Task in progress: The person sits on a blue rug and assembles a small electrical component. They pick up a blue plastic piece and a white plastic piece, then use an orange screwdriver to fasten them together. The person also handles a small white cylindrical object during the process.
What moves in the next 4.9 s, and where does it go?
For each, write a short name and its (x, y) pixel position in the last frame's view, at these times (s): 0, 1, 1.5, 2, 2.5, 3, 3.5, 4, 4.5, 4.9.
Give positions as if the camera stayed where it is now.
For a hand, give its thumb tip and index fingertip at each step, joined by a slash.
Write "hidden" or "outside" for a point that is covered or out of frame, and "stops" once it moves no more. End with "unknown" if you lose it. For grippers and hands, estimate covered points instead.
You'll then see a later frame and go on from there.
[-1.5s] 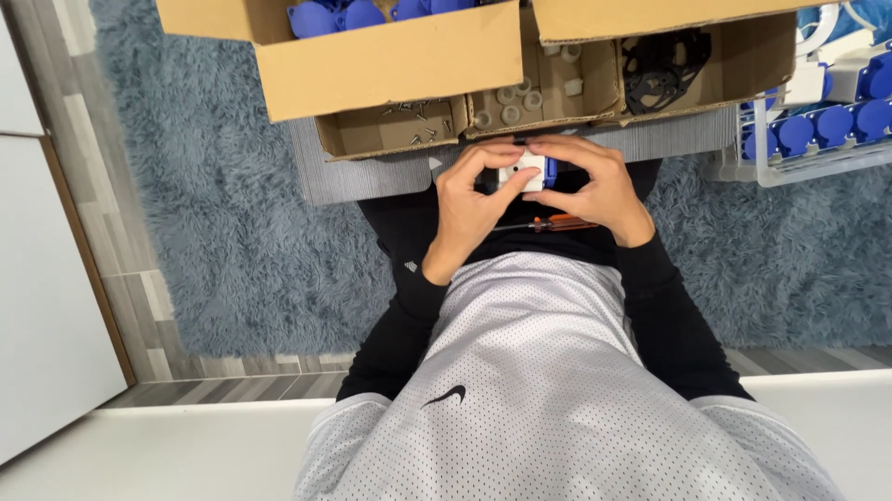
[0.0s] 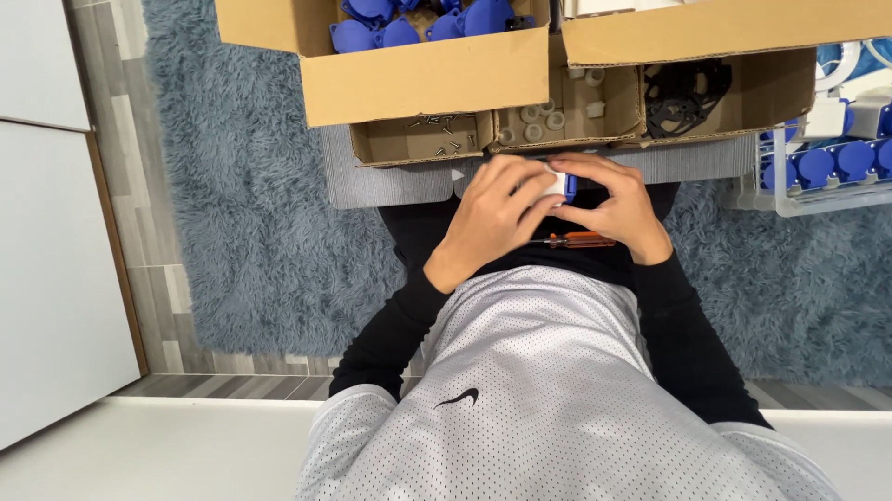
small white cylindrical cap: hidden hidden hidden hidden hidden hidden (536, 187) (524, 174) (513, 181) (516, 173)
left hand: (554, 195)/(555, 180) (550, 197)/(552, 180) (548, 199)/(555, 181) (540, 197)/(558, 180) (534, 196)/(558, 183) (540, 194)/(556, 180) (543, 202)/(538, 184) (512, 180)/(527, 159) (510, 184)/(516, 160) (502, 175)/(516, 156)

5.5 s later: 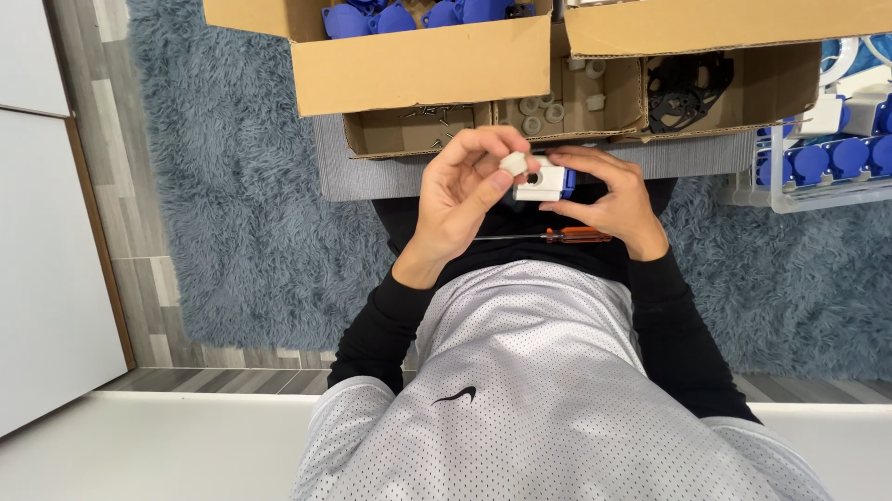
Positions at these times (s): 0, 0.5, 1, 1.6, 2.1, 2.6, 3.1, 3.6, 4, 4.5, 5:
white and blue socket housing: (544, 181) (544, 180) (547, 179) (546, 176) (533, 178) (524, 179) stops
small white cylindrical cap: (514, 164) (518, 148) (595, 86) stops
orange-handled screwdriver: (553, 235) (553, 235) (553, 235) (553, 235) (566, 230) (682, 207) (679, 199) (674, 202) (670, 203) stops
left hand: (506, 173)/(511, 145) (538, 157)/(518, 143) (535, 163)/(550, 156) (563, 196)/(554, 155) (549, 197)/(545, 159) (541, 200)/(532, 163) (548, 199)/(534, 164) stops
right hand: (544, 207)/(552, 157) (543, 204)/(551, 157) (544, 201)/(552, 154) (601, 224)/(614, 203) (582, 243)/(582, 223) (736, 208)/(741, 194) (732, 199)/(741, 190) (721, 200)/(718, 197) (705, 205)/(716, 197) (704, 213)/(699, 193) (694, 218)/(705, 204)

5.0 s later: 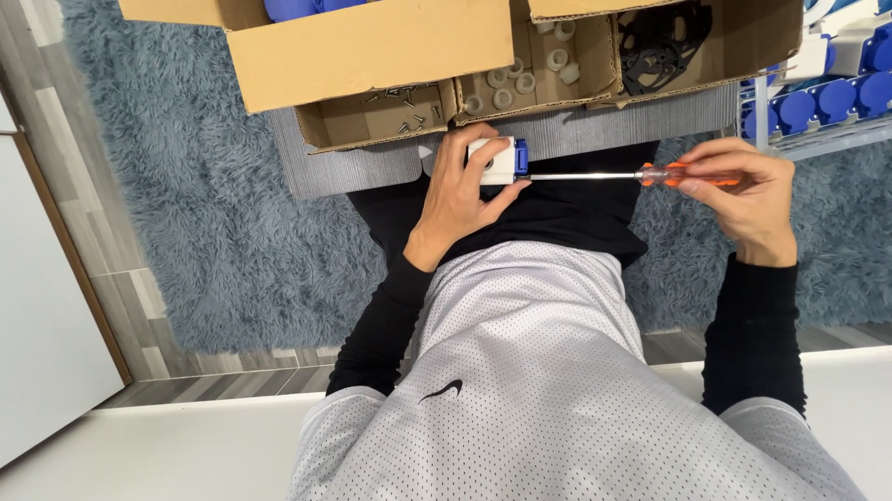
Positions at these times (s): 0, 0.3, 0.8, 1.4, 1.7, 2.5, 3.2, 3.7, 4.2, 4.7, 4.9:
right hand: (678, 184)/(689, 168) (676, 172)/(671, 156) (676, 187)/(689, 168) (677, 179)/(687, 163) (681, 169)/(672, 150) (677, 158)/(674, 155) (682, 168)/(689, 151) (682, 165)/(689, 150) (692, 144)/(681, 157) (687, 180)/(700, 155) (691, 154)/(679, 156)

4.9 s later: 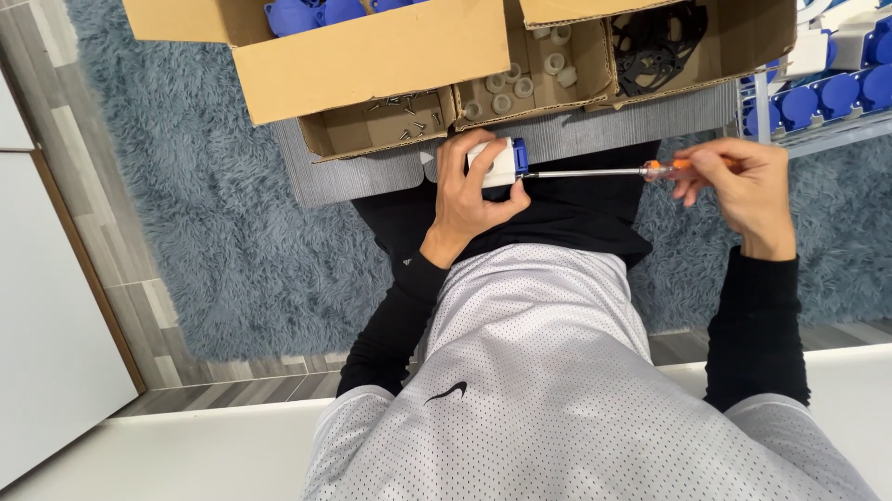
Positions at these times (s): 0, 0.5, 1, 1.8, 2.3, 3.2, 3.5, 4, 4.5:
orange-handled screwdriver: (654, 170) (663, 167) (668, 162) (672, 151) (669, 162) (646, 163) (644, 164) (640, 171) (642, 163)
left hand: (517, 176)/(503, 144) (518, 173)/(501, 145) (505, 166)/(508, 162) (526, 190)/(499, 145) (507, 177)/(503, 160) (529, 183)/(503, 147) stops
right hand: (691, 153)/(679, 155) (690, 181)/(701, 166) (700, 177)/(710, 160) (727, 145)/(731, 138) (722, 153)/(726, 147) (698, 152)/(695, 146) (687, 168)/(697, 151) (682, 145)/(665, 161) (668, 179)/(675, 150)

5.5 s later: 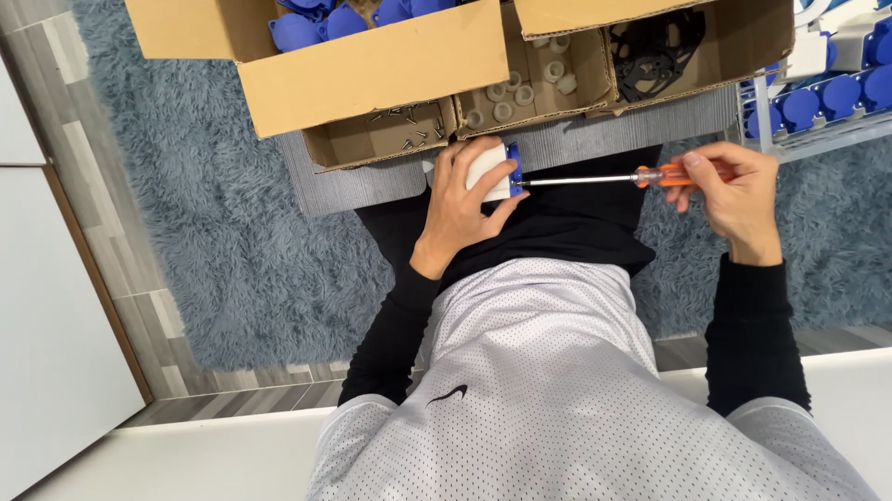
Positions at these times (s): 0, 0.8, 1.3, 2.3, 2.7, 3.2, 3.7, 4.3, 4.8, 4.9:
right hand: (683, 153)/(674, 166) (685, 159)/(679, 158) (684, 165)/(685, 160) (682, 175)/(679, 153) (684, 160)/(674, 164) (691, 160)/(688, 153) (690, 167)/(688, 155) (686, 181)/(694, 169) stops

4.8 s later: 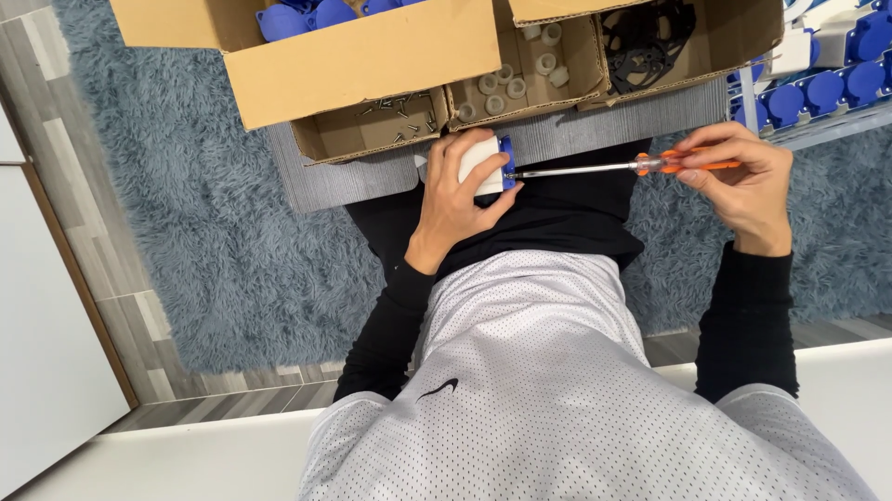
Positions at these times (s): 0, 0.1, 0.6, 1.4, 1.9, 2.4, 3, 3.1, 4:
left hand: (520, 180)/(505, 156) (520, 181)/(505, 156) (522, 180)/(506, 155) (506, 178)/(507, 157) (504, 178)/(506, 157) (502, 176)/(506, 158) (504, 177)/(506, 158) (504, 178)/(506, 158) (510, 171)/(515, 163)
right hand: (677, 172)/(685, 160) (677, 171)/(684, 159) (680, 155)/(664, 154) (671, 157)/(671, 146) (675, 139)/(665, 146) (669, 158)/(670, 140) (669, 162)/(668, 142) (673, 148)/(661, 147) (673, 176)/(686, 158)

